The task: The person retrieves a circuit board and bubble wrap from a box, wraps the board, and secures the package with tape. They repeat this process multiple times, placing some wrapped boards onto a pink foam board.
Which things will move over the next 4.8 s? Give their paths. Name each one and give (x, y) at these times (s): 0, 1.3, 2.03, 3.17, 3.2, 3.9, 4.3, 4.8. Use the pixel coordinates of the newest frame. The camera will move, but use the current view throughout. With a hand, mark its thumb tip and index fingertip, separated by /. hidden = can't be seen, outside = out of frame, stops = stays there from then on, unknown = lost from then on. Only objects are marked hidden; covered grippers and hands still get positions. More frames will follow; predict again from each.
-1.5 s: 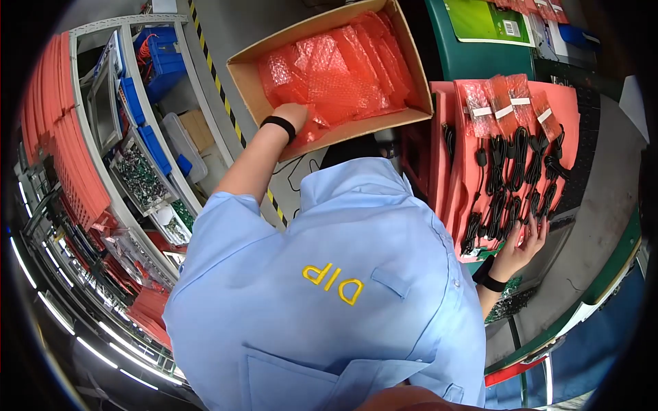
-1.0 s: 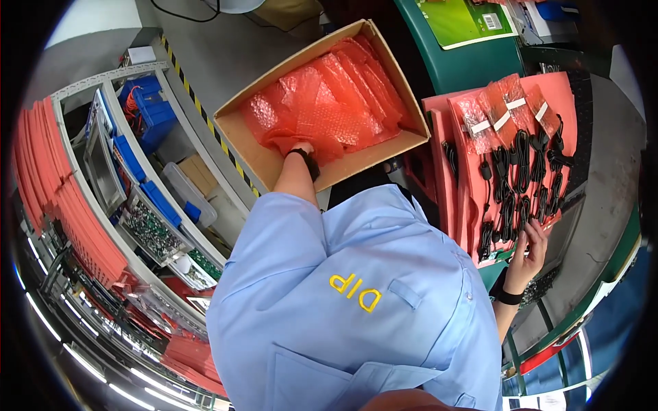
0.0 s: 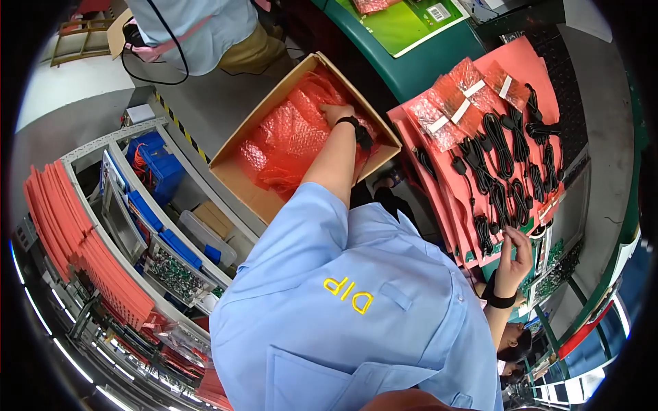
pink bubble wrap sheet: hidden (296, 120) (509, 204) (504, 196) (503, 196) (506, 190) (506, 192) (512, 185)
green circuit board with cable: hidden hidden (498, 184) (511, 189) (511, 189) (509, 190) (504, 192) (510, 185)
left hand: (348, 105)/(324, 103) (289, 115)/(283, 120) (506, 205)/(512, 192) (514, 176)/(515, 187) (514, 177)/(514, 188) (515, 184)/(515, 191) (508, 181)/(508, 187) (516, 176)/(510, 181)
right hand: (509, 234)/(509, 227) (516, 225)/(516, 218) (502, 184)/(510, 183) (520, 188)/(522, 184) (522, 189)/(526, 184) (507, 190)/(511, 187) (509, 202)/(514, 192) (513, 211)/(521, 205)

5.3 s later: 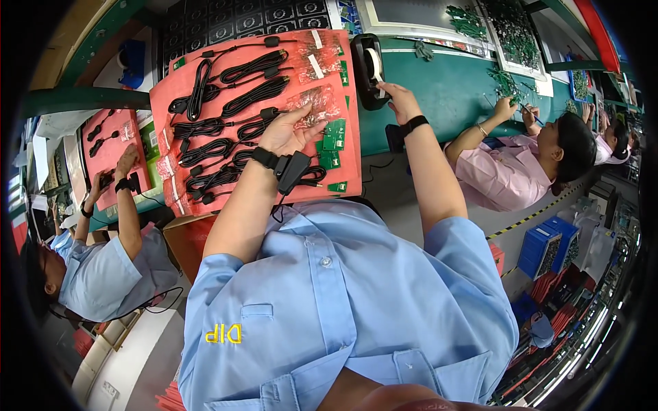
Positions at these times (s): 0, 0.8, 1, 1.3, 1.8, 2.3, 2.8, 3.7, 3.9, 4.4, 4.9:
pink bubble wrap sheet: (316, 105) (320, 104) (322, 107) (319, 117) (351, 108) (314, 91) stops
white tape strip: (378, 80) (323, 107) (321, 106) (336, 109) (362, 115) (311, 92) stops
pink bubble wrap sheet: hidden hidden hidden hidden hidden hidden (247, 248) (287, 166) (226, 217) (238, 217) (238, 217)
green circuit board with cable: (334, 135) (334, 135) (334, 135) (334, 135) (334, 135) (334, 135) (334, 135) (332, 150) (358, 146) (384, 137) (390, 134)
left hand: (306, 106)/(316, 103) (321, 107)/(327, 105) (324, 111)/(329, 108) (328, 111)/(334, 107) (375, 103)/(377, 110) (244, 223)/(240, 235) (244, 249)/(244, 251) (267, 170)/(273, 157) (222, 231)/(210, 224) (260, 246)/(258, 249) (257, 251)/(255, 254)
right hand: (382, 85)/(379, 91) (338, 107)/(345, 87) (338, 112)/(354, 84) (346, 121)/(331, 96) (399, 92)/(374, 77) (418, 85)/(397, 69) (423, 92)/(411, 81) (361, 126)/(362, 108) (387, 112)/(385, 97) (421, 100)/(418, 89) (428, 100)/(426, 88)

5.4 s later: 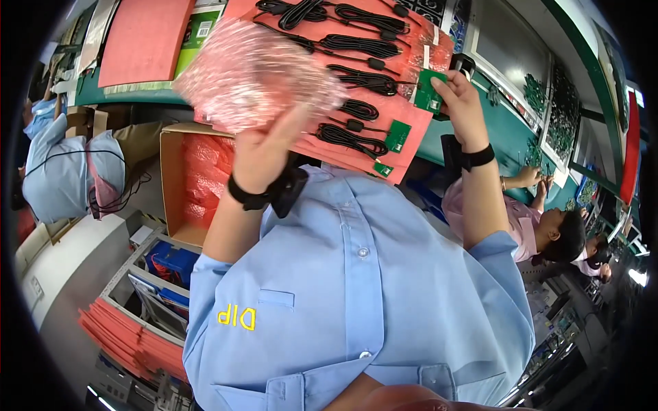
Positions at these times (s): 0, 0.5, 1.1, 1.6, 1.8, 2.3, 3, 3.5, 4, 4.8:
pink bubble wrap sheet: (262, 80) (386, 102) (394, 112) (411, 110) (411, 101) (415, 91) (423, 104) (412, 99) (406, 97) (423, 91)
green circuit board with cable: (430, 90) (425, 80) (424, 87) (426, 106) (422, 102) (428, 93) (435, 106) (416, 100) (407, 98) hidden
white tape strip: hidden hidden hidden hidden hidden hidden hidden (452, 77) (442, 101) (430, 93)
left hand: (301, 123)/(302, 109) (395, 104)/(396, 111) (386, 100)/(398, 101) (398, 100)/(414, 108) (397, 91)/(414, 103) (393, 88)/(412, 97) (392, 81)/(408, 94) (379, 89)/(388, 93) (371, 91)/(380, 97) (384, 87)/(392, 90)
right hand: (435, 81)/(433, 75) (411, 61)/(409, 59) (406, 72)/(411, 63) (415, 96)/(417, 80) (434, 109)/(435, 95) (409, 99)/(423, 81) (417, 115)/(410, 103) (440, 81)/(437, 88) (422, 104)/(424, 101) (405, 102)/(424, 80)

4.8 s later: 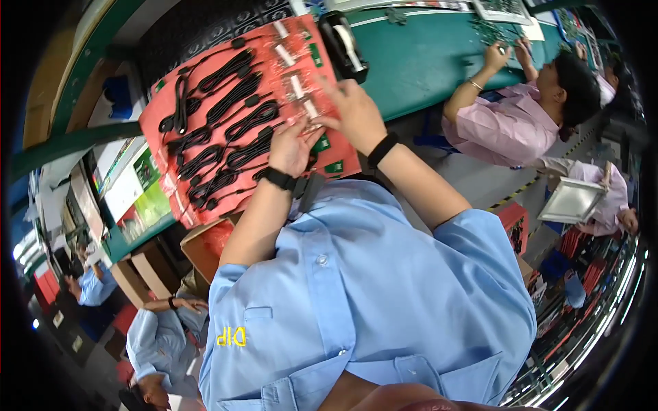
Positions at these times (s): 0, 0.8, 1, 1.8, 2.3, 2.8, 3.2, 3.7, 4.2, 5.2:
pink bubble wrap sheet: (308, 110) (296, 139) (313, 144) (305, 144) stops
white tape strip: (311, 109) (302, 138) (304, 139) stops
pink bubble wrap sheet: hidden hidden hidden (266, 240) (245, 248) (275, 193) (296, 197) (328, 158) (333, 147) (333, 145)
green circuit board with cable: (321, 144) (321, 144) (321, 144) (321, 144) (321, 144) (321, 144) (320, 151) (297, 161) (309, 156) (315, 167)
left hand: (305, 113)/(313, 110) (301, 126)/(312, 117) (340, 110)/(341, 102) (273, 236)/(274, 243) (249, 259)/(236, 250) (274, 201)/(268, 187) (290, 197)/(284, 175) (314, 153)/(323, 129) (317, 132)/(332, 123) (315, 145)/(330, 134)
right hand: (326, 113)/(322, 82) (328, 118)/(297, 109) (356, 102)/(322, 98) (408, 73)/(381, 63) (363, 121)/(350, 112) (321, 191)/(326, 179) (332, 134)/(337, 114) (311, 131)/(309, 110) (343, 129)/(330, 103) (336, 133)/(324, 124)

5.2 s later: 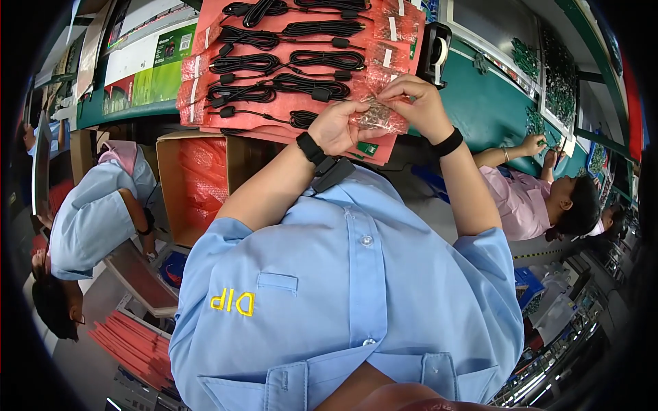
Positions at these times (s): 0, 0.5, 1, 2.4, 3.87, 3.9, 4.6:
pink bubble wrap sheet: (378, 113) (398, 105) (462, 101) (444, 109) (413, 120) (401, 126) (459, 117)
white tape strip: hidden hidden (429, 62) (361, 83) (329, 97) (335, 105) (403, 105)
left hand: (363, 102)/(381, 102) (362, 95)/(375, 101) (353, 93)/(363, 93) (347, 80)/(358, 79) (311, 109)/(315, 97) (313, 112)/(318, 102) (207, 76)/(199, 85)
right hand: (388, 105)/(385, 90) (397, 121)/(391, 117) (431, 73)/(423, 74) (361, 93)/(370, 67) (329, 84)/(336, 78) (343, 85)/(354, 75) (417, 86)/(415, 79)

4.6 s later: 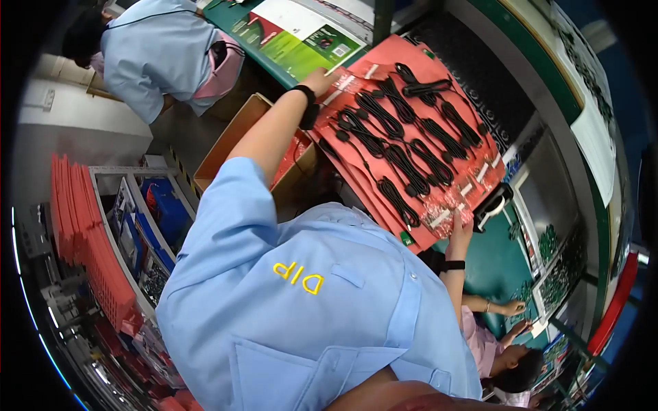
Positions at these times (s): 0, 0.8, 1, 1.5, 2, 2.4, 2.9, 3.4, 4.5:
pink bubble wrap sheet: (468, 189) (468, 189) (468, 189) (383, 91) (343, 39) (353, 30) (366, 58) (341, 35) (341, 35)
white tape strip: (467, 189) (467, 189) (467, 189) (384, 90) (342, 40) (352, 30) (365, 58) (339, 38) hidden
pink bubble wrap sheet: (455, 204) (455, 204) (455, 204) (375, 121) (334, 59) (342, 43) (354, 70) (331, 45) hidden
pink bubble wrap sheet: (440, 219) (440, 219) (440, 219) (391, 161) (335, 99) (336, 72) (344, 89) (330, 45) (330, 45)
white tape strip: (440, 219) (440, 219) (440, 219) (396, 162) (337, 99) (338, 72) (344, 88) (331, 44) (331, 44)
pink foam board with cables: (409, 139) (461, 155) (442, 149) (319, 104) (307, 46) (324, 29) (332, 50) (342, 53) (342, 53)
left hand: (343, 76)/(328, 75) (422, 98)/(408, 78) (383, 91)/(365, 75) (252, 69)/(245, 64) (258, 18)/(248, 14) outside (290, 9)/(280, 0) (332, 98)/(342, 92) (258, 153)/(259, 149)
right hand: (460, 213)/(462, 208) (517, 184)/(512, 177) (519, 192)/(515, 183) (401, 128)/(402, 119) (340, 66)/(346, 60) (345, 52)/(352, 50) (365, 84)/(377, 88) (372, 102)/(372, 98) (392, 172)/(395, 163)

